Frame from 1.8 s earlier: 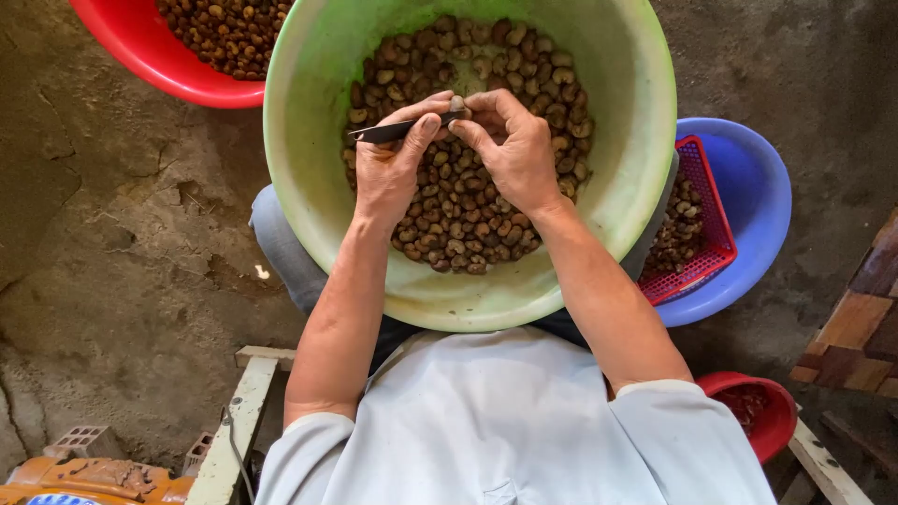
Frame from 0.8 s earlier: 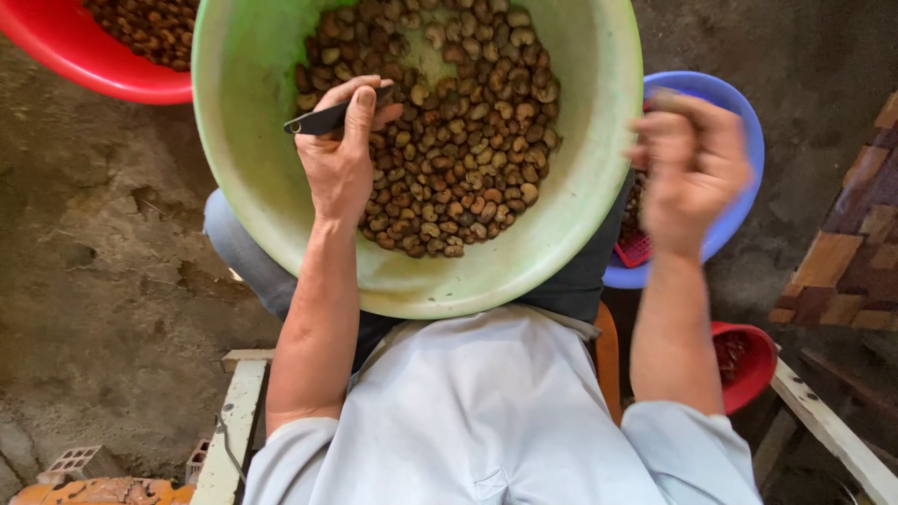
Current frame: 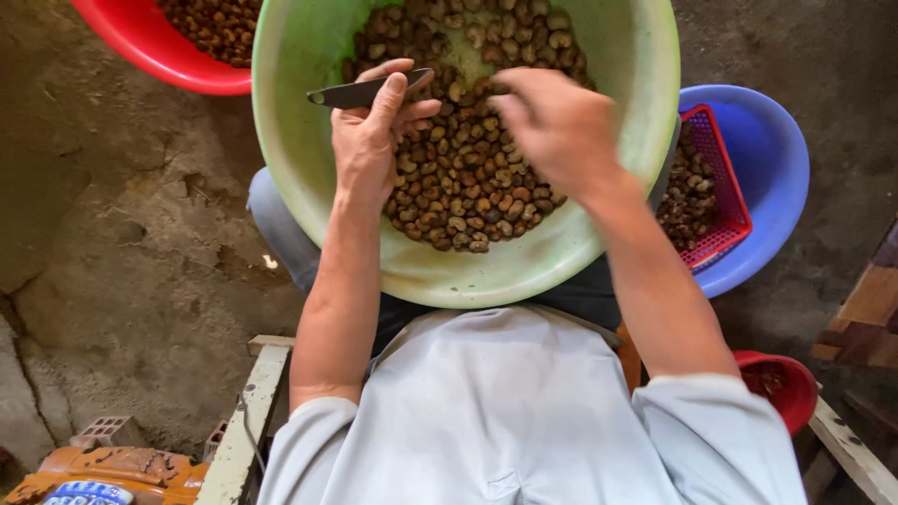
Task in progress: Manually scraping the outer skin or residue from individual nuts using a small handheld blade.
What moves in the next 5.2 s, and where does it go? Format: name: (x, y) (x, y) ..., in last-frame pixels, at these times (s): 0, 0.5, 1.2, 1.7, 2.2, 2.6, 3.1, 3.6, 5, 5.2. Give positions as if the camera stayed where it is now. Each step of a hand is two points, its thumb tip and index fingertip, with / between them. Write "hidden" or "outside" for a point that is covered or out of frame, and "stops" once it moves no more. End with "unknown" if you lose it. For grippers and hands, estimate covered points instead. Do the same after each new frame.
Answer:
small black knife: (369, 90) (372, 98) (399, 111) (396, 110) (405, 111) (404, 111) (392, 102) (398, 104) stops
cashew nut: hidden (464, 83) (459, 86) (456, 92) (466, 93) (465, 94) (566, 85) hidden hidden hidden
left hand: (401, 83)/(408, 63) (401, 84)/(412, 67) (436, 101)/(448, 85) (435, 102)/(444, 84) (440, 106)/(453, 91) (438, 104)/(453, 88) (425, 98)/(433, 78) (426, 94)/(430, 76) (438, 102)/(449, 81) (431, 95)/(444, 74)
right hand: (497, 100)/(497, 77) (452, 93)/(462, 89) (454, 102)/(448, 72) (446, 108)/(455, 83) (447, 107)/(475, 91) (446, 110)/(477, 92) (573, 100)/(568, 82) (731, 165)/(753, 154) (466, 84)/(452, 63) (459, 96)/(453, 69)

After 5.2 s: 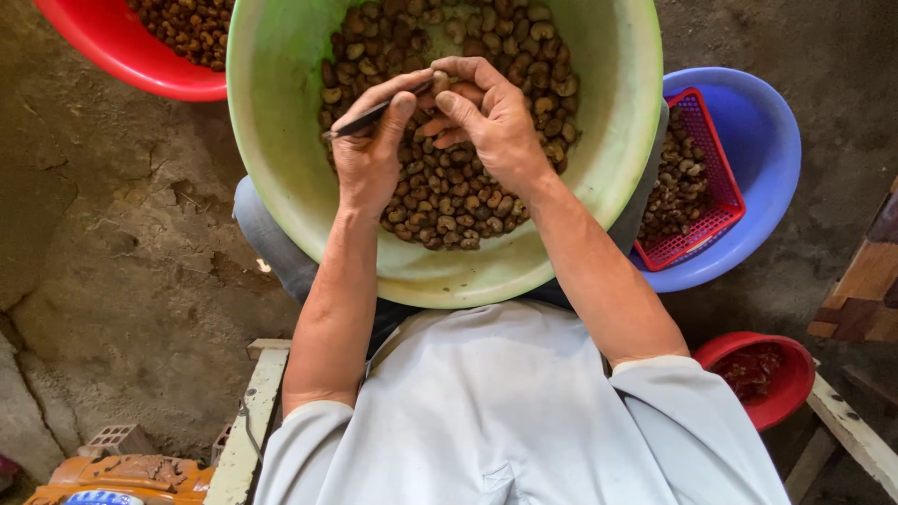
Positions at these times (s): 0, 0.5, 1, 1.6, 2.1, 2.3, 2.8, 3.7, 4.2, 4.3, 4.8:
small black knife: (380, 111) (376, 110) (374, 108) (393, 110) (389, 111) (391, 109) (398, 114) (387, 113) (390, 113) (384, 118) (392, 115)
cashew nut: (439, 81) (441, 88) (461, 87) (723, 157) hidden hidden hidden hidden hidden hidden hidden
cashew nut: hidden hidden hidden hidden hidden hidden (470, 78) (446, 93) (444, 95) (443, 94) (449, 89)
left hand: (410, 99)/(422, 77) (408, 98)/(422, 80) (406, 97)/(414, 77) (420, 101)/(424, 82) (415, 101)/(416, 81) (415, 102)/(417, 79) (427, 106)/(435, 82) stops
right hand: (440, 97)/(433, 70) (430, 103)/(446, 84) (453, 99)/(466, 84) (731, 164)/(752, 157) unknown

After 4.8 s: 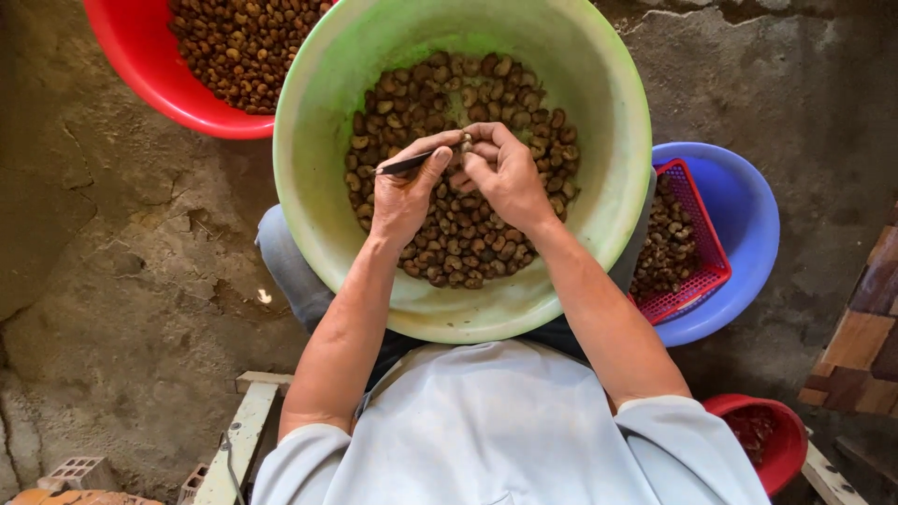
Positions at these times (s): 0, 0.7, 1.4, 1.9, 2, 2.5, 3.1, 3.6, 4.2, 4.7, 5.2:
cashew nut: (466, 143) (466, 143) (584, 135) hidden hidden hidden hidden hidden hidden hidden hidden
left hand: (450, 150)/(461, 136) (448, 149)/(457, 130) (436, 152)/(445, 135) (437, 147)/(442, 131) (437, 145)/(441, 130) (439, 152)/(443, 135) (448, 157)/(461, 144) stops
right hand: (466, 155)/(462, 135) (468, 149)/(460, 130) (588, 145)/(585, 128) (699, 204)/(706, 194) (661, 190)/(658, 169) (488, 174)/(490, 162) (466, 162)/(468, 136) (459, 169)/(475, 144) (460, 170)/(480, 144) (463, 163)/(479, 147) (468, 163)/(480, 131)

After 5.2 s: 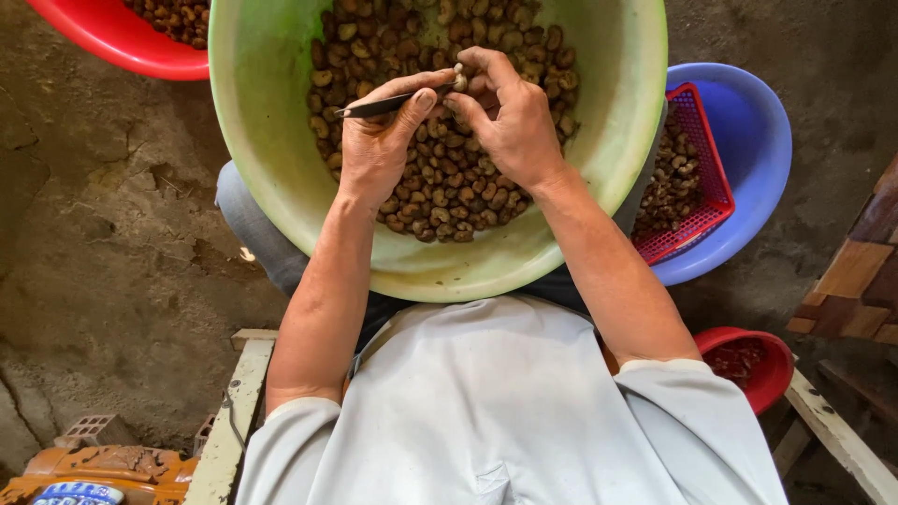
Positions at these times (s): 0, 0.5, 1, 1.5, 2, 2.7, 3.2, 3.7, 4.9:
small black knife: (393, 102) (380, 104) (383, 99) (378, 95) (379, 99) (370, 104) (379, 101) (378, 99) (391, 104)
cashew nut: (459, 80) (455, 82) (463, 76) (722, 161) hidden hidden hidden hidden hidden
left hand: (432, 96)/(445, 77) (426, 95)/(439, 73) (418, 89)/(431, 70) (414, 81)/(424, 69) (412, 83)/(416, 65) (407, 89)/(422, 69) (417, 86)/(429, 67) (420, 86)/(430, 65) (432, 98)/(444, 76)
right hand: (448, 100)/(460, 58) (449, 99)/(454, 67) (469, 93)/(466, 62) (721, 158)/(730, 149) (508, 134)/(492, 119) (452, 83)/(445, 68) (438, 86)/(444, 62) (440, 91)/(452, 69) (446, 93)/(455, 55)

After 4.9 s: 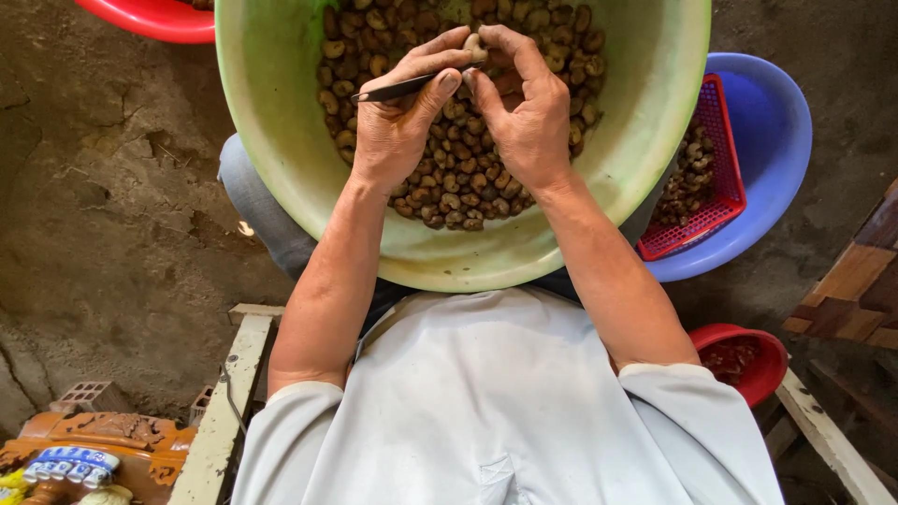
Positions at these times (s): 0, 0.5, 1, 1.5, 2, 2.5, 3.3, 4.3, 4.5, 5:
small black knife: (411, 84) (404, 83) (397, 80) (406, 87) (405, 88) (409, 88) (408, 84) (389, 72) (395, 75) (403, 85)
cashew nut: (474, 50) (471, 54) (465, 56) (466, 61) (471, 54) (475, 64) (713, 166) hidden hidden hidden
left hand: (455, 80)/(470, 56) (450, 75)/(463, 52) (446, 71)/(459, 50) (451, 73)/(463, 47) (446, 72)/(462, 49) (451, 78)/(469, 54) (439, 74)/(449, 48) (416, 59)/(419, 28) (426, 55)/(435, 33) (439, 66)/(451, 48)
right hand: (468, 75)/(481, 34) (466, 77)/(482, 53) (465, 80)/(478, 51) (470, 72)/(479, 55) (473, 70)/(466, 61) (468, 73)/(461, 70) (722, 158)/(720, 160) (481, 102)/(469, 81) (462, 58)/(463, 43) (463, 68)/(466, 21)

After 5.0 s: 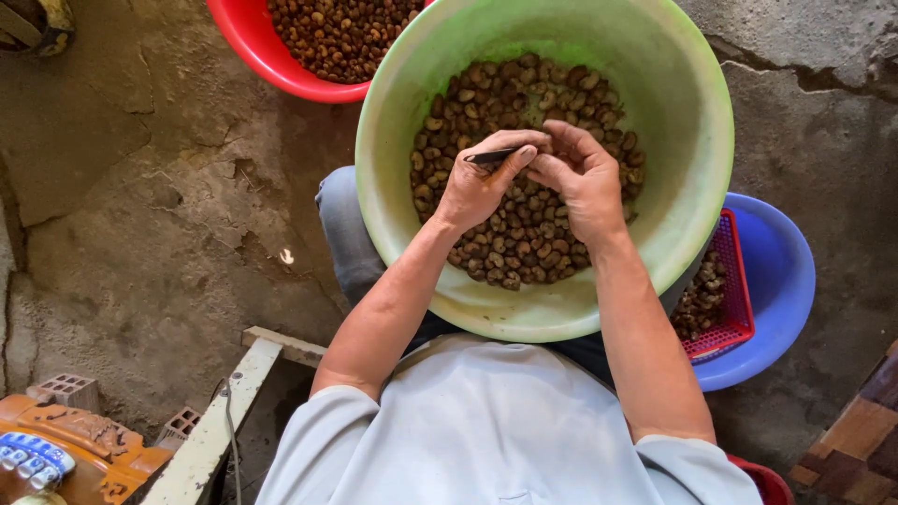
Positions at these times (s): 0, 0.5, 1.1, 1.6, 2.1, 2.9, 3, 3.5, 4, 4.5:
small black knife: (501, 154) (489, 150) (493, 153) (492, 154) (498, 155) (484, 143) (483, 146) (503, 156) stops
cashew nut: (543, 146) (539, 148) (538, 152) (536, 153) (542, 149) (698, 259) (718, 273) hidden hidden hidden
left hand: (532, 147)/(544, 137) (534, 145)/(543, 135) (532, 148)/(542, 139) (533, 149)/(542, 139) (537, 151)/(548, 139) (516, 137)/(521, 125) (515, 141)/(520, 129) (525, 152)/(529, 135) (529, 157)/(532, 138) (535, 158)/(549, 146)
right hand: (541, 155)/(549, 124) (536, 156)/(545, 127) (534, 159)/(544, 134) (531, 162)/(536, 139) (542, 157)/(534, 141) (745, 250)/(752, 243) (714, 270)/(723, 262) (605, 172)/(611, 153) (601, 184)/(597, 163) (553, 160)/(552, 132)

